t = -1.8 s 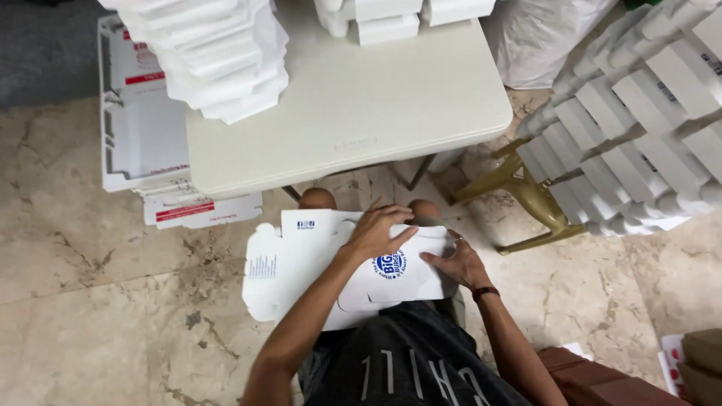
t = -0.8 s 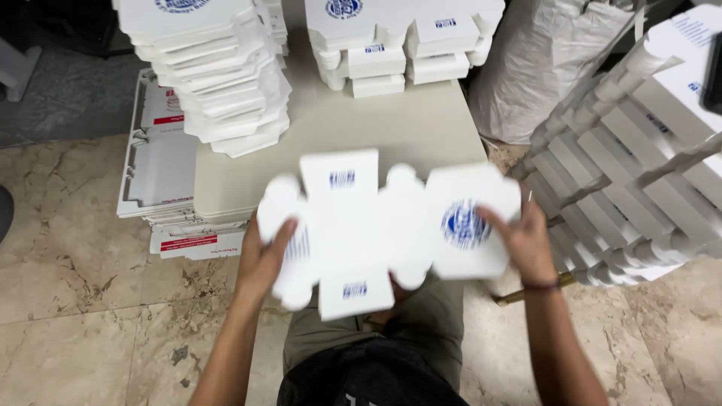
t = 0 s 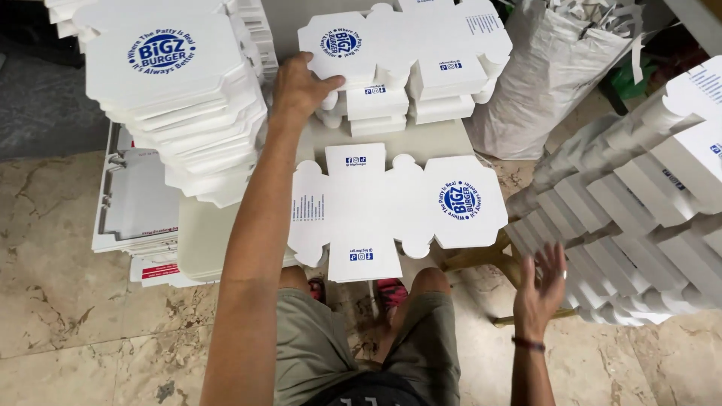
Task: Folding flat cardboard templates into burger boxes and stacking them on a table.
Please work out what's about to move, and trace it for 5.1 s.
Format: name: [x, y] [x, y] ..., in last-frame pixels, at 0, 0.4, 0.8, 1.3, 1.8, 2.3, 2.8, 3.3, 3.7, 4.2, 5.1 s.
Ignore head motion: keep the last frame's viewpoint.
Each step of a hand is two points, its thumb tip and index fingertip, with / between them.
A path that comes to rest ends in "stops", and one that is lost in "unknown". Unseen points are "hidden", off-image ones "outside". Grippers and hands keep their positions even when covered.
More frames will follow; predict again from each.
bundle of white burger box templates: [158, 39] [158, 39] [158, 39] [150, 4] [163, 21] [158, 6] [154, 18] [167, 29] outside [138, 142] [405, 378]
left hand: [342, 82]/[308, 56] [345, 80]/[310, 53] [211, 128]/[166, 83] [123, 77]/[81, 56] [133, 86]/[80, 66] [128, 88]/[76, 66] [126, 87]/[76, 66] [130, 87]/[80, 68] [87, 59]/[82, 54] outside [321, 354]/[337, 331]
right hand: [530, 256]/[563, 242] [512, 312]/[536, 301] [437, 203]/[440, 188] [208, 35]/[244, 53] [198, 47]/[238, 49] [203, 42]/[242, 33] [201, 45]/[237, 43] [205, 44]/[249, 29] outside [300, 180]/[288, 127] [518, 349]/[499, 301]

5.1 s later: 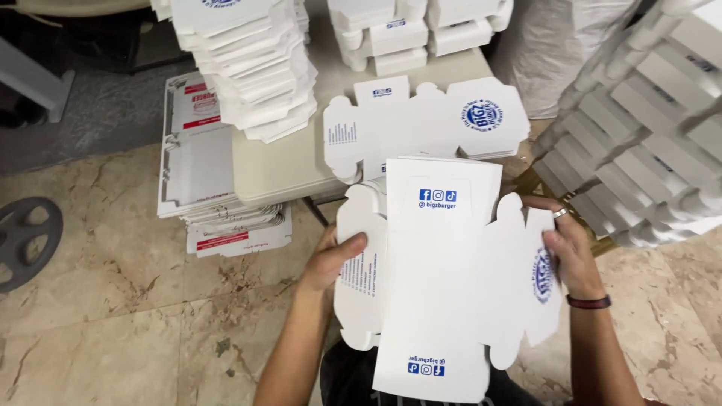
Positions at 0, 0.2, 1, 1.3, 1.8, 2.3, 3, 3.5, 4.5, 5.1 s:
bundle of white burger box templates: [440, 276] [437, 281] [384, 286] [369, 281] [389, 266] [392, 273] [379, 269] [381, 260] [378, 265] [377, 265]
left hand: [363, 243]/[376, 228] [364, 233]/[381, 210] [305, 248]/[292, 232] [366, 218]/[361, 246] [368, 224]/[358, 256] [341, 244]/[347, 271] [316, 240]/[335, 267] [328, 234]/[339, 263] [318, 238]/[332, 267] [325, 234]/[336, 263]
right hand: [545, 232]/[526, 202] [525, 225]/[515, 249] [405, 241]/[444, 247] [377, 254]/[411, 249] [393, 258]/[392, 220] [428, 275]/[423, 271] [411, 269]/[400, 265] [413, 247]/[395, 241] [402, 271]/[393, 254] [406, 248]/[387, 239]

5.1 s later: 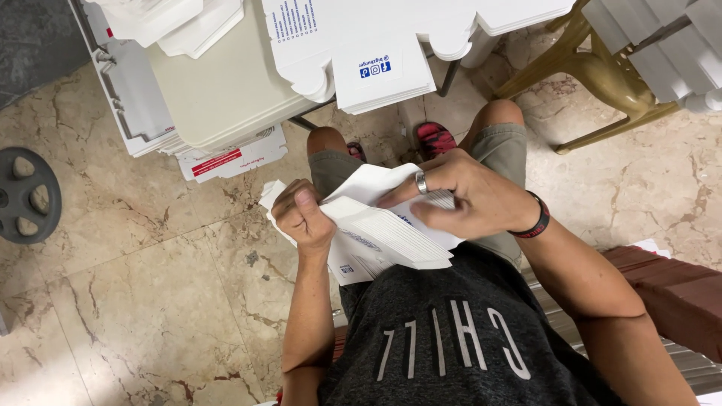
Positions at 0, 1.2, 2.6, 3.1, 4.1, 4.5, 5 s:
bundle of white burger box templates: [400, 25] [400, 25] hidden hidden [415, 8] outside outside
bundle of white burger box templates: [370, 226] [377, 227] outside outside outside outside outside
left hand: [299, 190]/[323, 216] [304, 197]/[329, 219] outside outside [311, 48]/[277, 47] [341, 3]/[333, 31] outside
right hand: [403, 210]/[377, 203] [397, 216]/[371, 164] outside outside outside outside outside

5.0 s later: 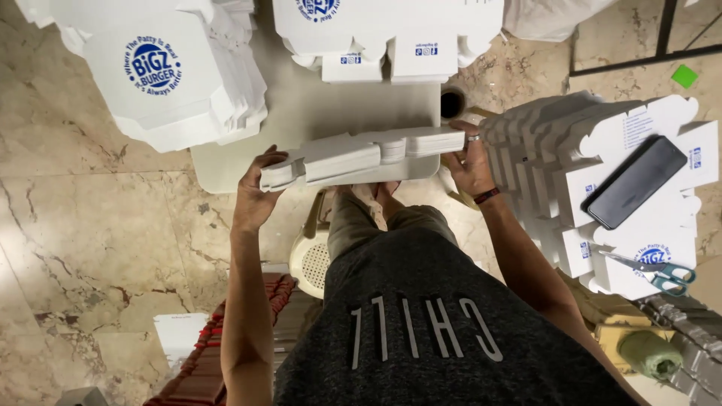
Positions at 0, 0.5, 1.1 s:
bundle of white burger box templates: [367, 159] [364, 160] [385, 16]
bundle of white burger box templates: [367, 159] [365, 161] [384, 13]
left hand: [295, 179]/[284, 158] [283, 190]/[269, 159] [279, 39]/[271, 22]
right hand: [444, 149]/[454, 122] [447, 149]/[453, 121] outside

